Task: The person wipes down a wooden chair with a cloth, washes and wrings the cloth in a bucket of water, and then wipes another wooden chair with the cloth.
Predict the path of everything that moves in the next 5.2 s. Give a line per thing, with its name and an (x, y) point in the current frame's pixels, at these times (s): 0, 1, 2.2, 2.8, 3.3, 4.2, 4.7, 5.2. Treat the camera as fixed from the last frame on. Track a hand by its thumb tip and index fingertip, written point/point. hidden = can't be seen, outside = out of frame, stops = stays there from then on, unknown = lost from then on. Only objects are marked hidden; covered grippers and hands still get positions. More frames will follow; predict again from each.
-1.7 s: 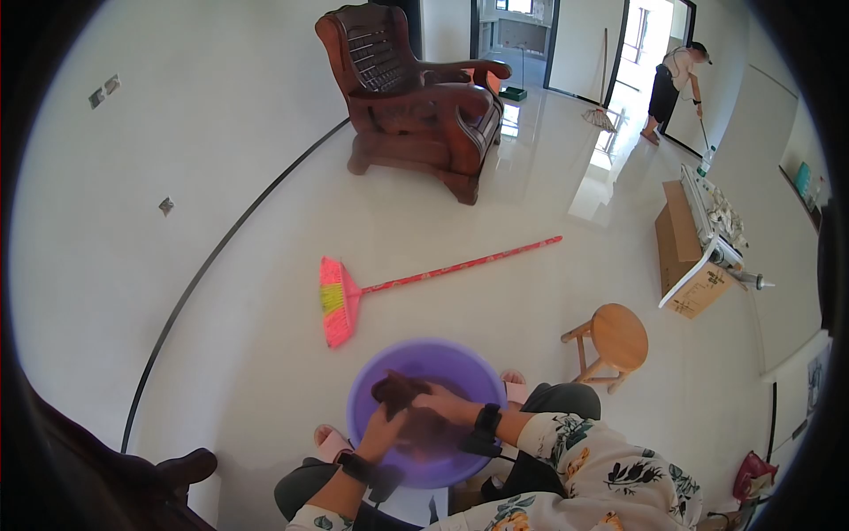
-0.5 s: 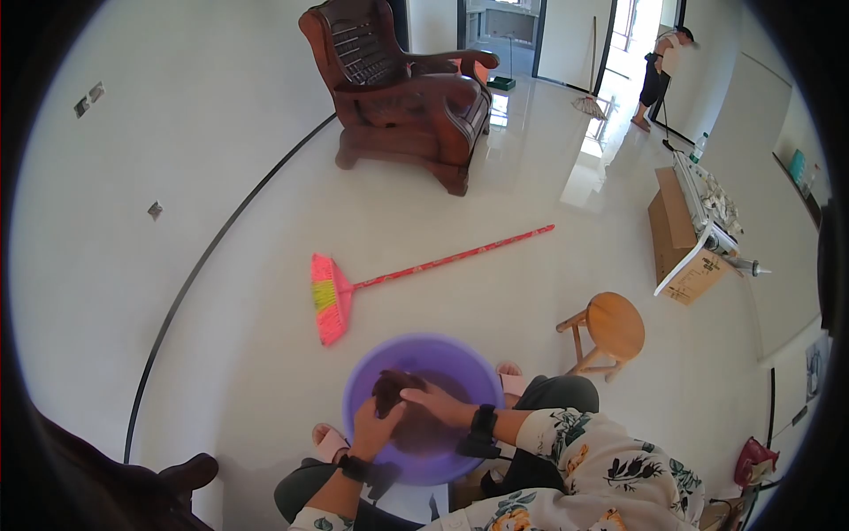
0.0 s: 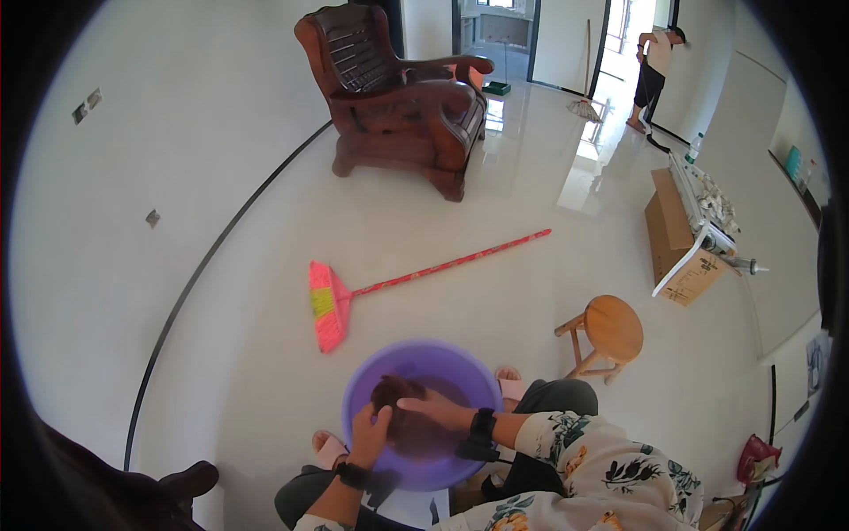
dark brown cloth: (395, 397) (390, 374) (359, 397) (138, 504) hidden hidden hidden hidden
left hand: (386, 408)/(387, 408) (361, 391)/(359, 385) (328, 388)/(346, 364) unknown
right hand: (400, 402)/(391, 387) (404, 372)/(402, 346) (389, 411)/(370, 377) (390, 396)/(376, 383) (391, 382)/(382, 377) (385, 393)/(377, 389) (381, 393)/(374, 388) (383, 403)/(377, 401)

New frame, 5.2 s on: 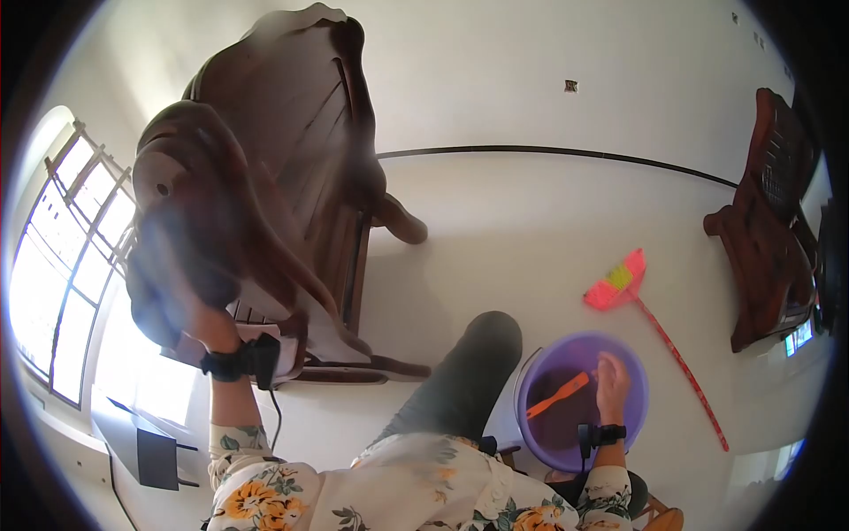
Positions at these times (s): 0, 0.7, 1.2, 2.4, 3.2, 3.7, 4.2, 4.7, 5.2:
dark brown cloth: (179, 259) (290, 332) (429, 329) (474, 271) (610, 304) (611, 303) (601, 294) (596, 302) (598, 306)
purple plastic bucket: (581, 401) (581, 401) (581, 401) (653, 363) (679, 341) (687, 329) stops
pale wooden stool with square legs: hidden (508, 460) (508, 460) (508, 460) hidden hidden hidden hidden outside
left hand: (194, 270)/(168, 258) (282, 339)/(271, 323) (424, 341)/(420, 315) (460, 252)/(475, 262) (612, 287)/(619, 300) (614, 286)/(621, 298) (605, 276)/(615, 282) (600, 276)/(612, 290) (600, 277)/(612, 293)
right hand: (603, 363)/(601, 357) (600, 365)/(597, 361) (566, 397)/(574, 385) (609, 392)/(609, 380) (635, 360)/(633, 351) (647, 350)/(650, 342) (645, 456)/(645, 457) (534, 524)/outside outside

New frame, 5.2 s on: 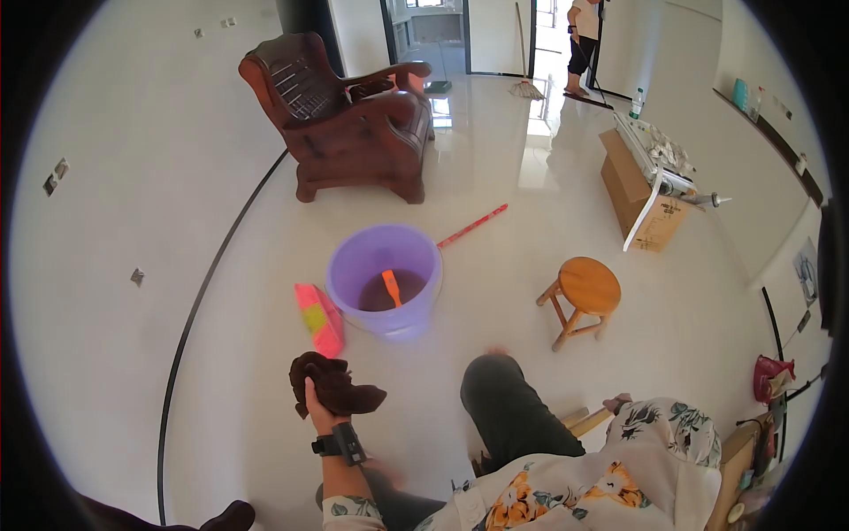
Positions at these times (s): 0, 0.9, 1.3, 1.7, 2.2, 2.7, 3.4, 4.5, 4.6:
dark brown cloth: (333, 386) (338, 384) (340, 383) (337, 382) (331, 378) (331, 380) (331, 382) (329, 376) (340, 368)
pale wooden stool with square legs: (581, 423) (587, 423) (586, 422) (586, 422) (587, 420) (588, 419) (590, 418) (553, 461) (557, 459)
left hand: (304, 379)/(323, 366) (309, 376)/(328, 363) (307, 376)/(327, 360) (305, 378)/(322, 360) (299, 378)/(316, 358) (300, 378)/(318, 358) (300, 379)/(316, 361) (312, 367)/(331, 357) (327, 357)/(348, 353)
right hand: (602, 403)/(612, 403) (565, 435)/(564, 439) (563, 434)/(561, 439) (562, 433)/(560, 439) (561, 432)/(558, 440) (561, 430)/(558, 440) (561, 426)/(558, 438) (534, 427)/(529, 437) (530, 428)/(524, 436)

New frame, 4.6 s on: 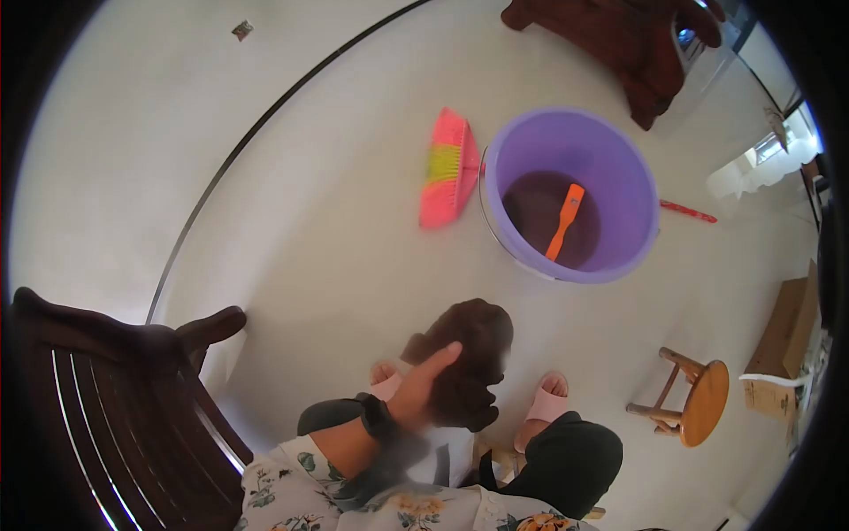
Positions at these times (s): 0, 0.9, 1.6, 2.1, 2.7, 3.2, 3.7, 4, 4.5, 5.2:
dark brown cloth: (464, 361) (423, 394) (221, 513) (266, 514) (263, 516) (237, 498) (140, 443) (203, 503) (108, 375) (77, 304)
pale wooden stool with square legs: (537, 489) outside (706, 486) (794, 300) (326, 41) (231, 90) (183, 120) (203, 121) (205, 111) (228, 112)
left hand: (457, 337)/(488, 334) (421, 381)/(428, 380) (200, 499)/(219, 481) (244, 499)/(270, 493) (232, 499)/(265, 504) (217, 498)/(247, 500) (130, 437)/(153, 440) (188, 496)/(244, 508) (96, 370)/(124, 381) (70, 293)/(94, 305)
right hand: (553, 462)/(542, 463) outside (694, 508)/(688, 509) (797, 369)/(790, 350) (329, 0)/(378, 9) (233, 75)/(251, 76) (174, 117)/(193, 108) (204, 118)/(223, 106) (200, 111)/(220, 105) (214, 114)/(237, 108)

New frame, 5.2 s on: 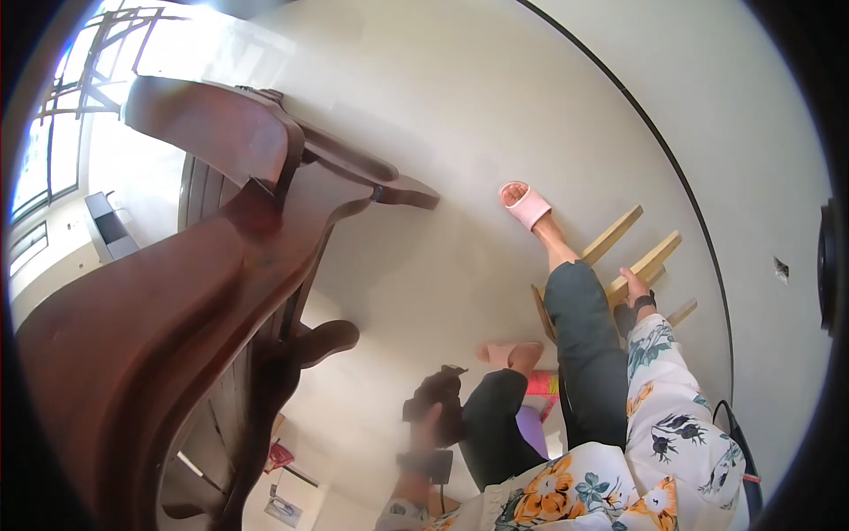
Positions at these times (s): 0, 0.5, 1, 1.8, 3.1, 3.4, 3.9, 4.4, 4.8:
dark brown cloth: (436, 402) (438, 353) (427, 350) (417, 380) (224, 522) (166, 352) (225, 420) (257, 312) (178, 439)
pale wooden stool with square legs: (617, 276) (628, 255) (646, 222) hidden hidden hidden hidden hidden hidden
left hand: (442, 405)/(439, 389) (436, 353)/(438, 343) (420, 356)/(421, 335) (399, 396)/(400, 368) (391, 415)/(387, 393) (396, 414)/(392, 395) (386, 412)/(384, 393) (394, 409)/(390, 393) (393, 407)/(389, 393)
right hand: (621, 267)/(622, 271) (626, 255)/(628, 265) (624, 251)/(623, 267) (487, 143)/(488, 139) (211, 515)/outside (216, 332)/(204, 348) (240, 401)/(240, 425) (266, 294)/(235, 328) (166, 419)/(161, 482)

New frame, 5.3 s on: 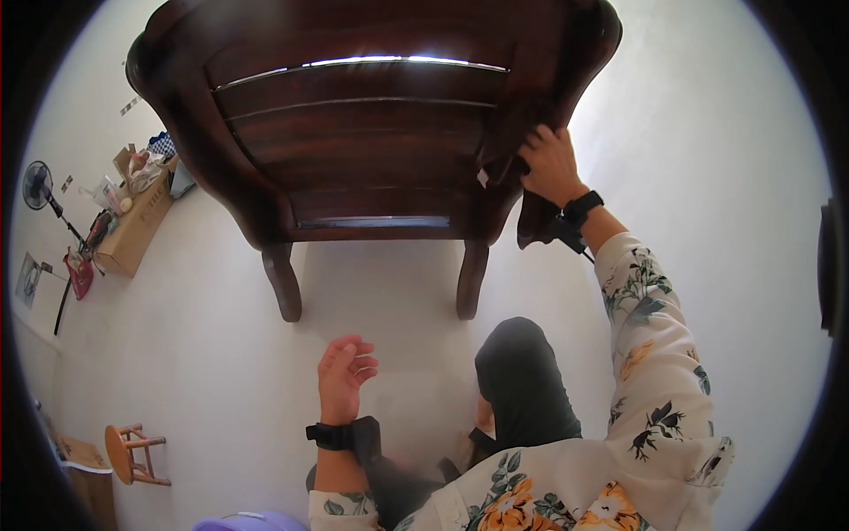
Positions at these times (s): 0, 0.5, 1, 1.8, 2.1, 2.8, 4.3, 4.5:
dark brown cloth: (520, 159) (475, 222) (474, 226) (444, 304) (377, 380) (429, 307) (577, 124) (575, 127)
left hand: (348, 347)/(356, 339) (342, 344)/(350, 337) (344, 344)/(353, 339) (372, 362)/(380, 349) (347, 358)/(375, 343) (356, 370)/(377, 332) (363, 356)/(372, 340) (364, 354)/(374, 340)
right hand: (526, 170)/(522, 153) (477, 213)/(477, 212) (478, 212)/(478, 212) (450, 278)/(444, 260) (378, 398)/(366, 367) (423, 290)/(426, 247) (584, 100)/(581, 86) (584, 99)/(576, 91)

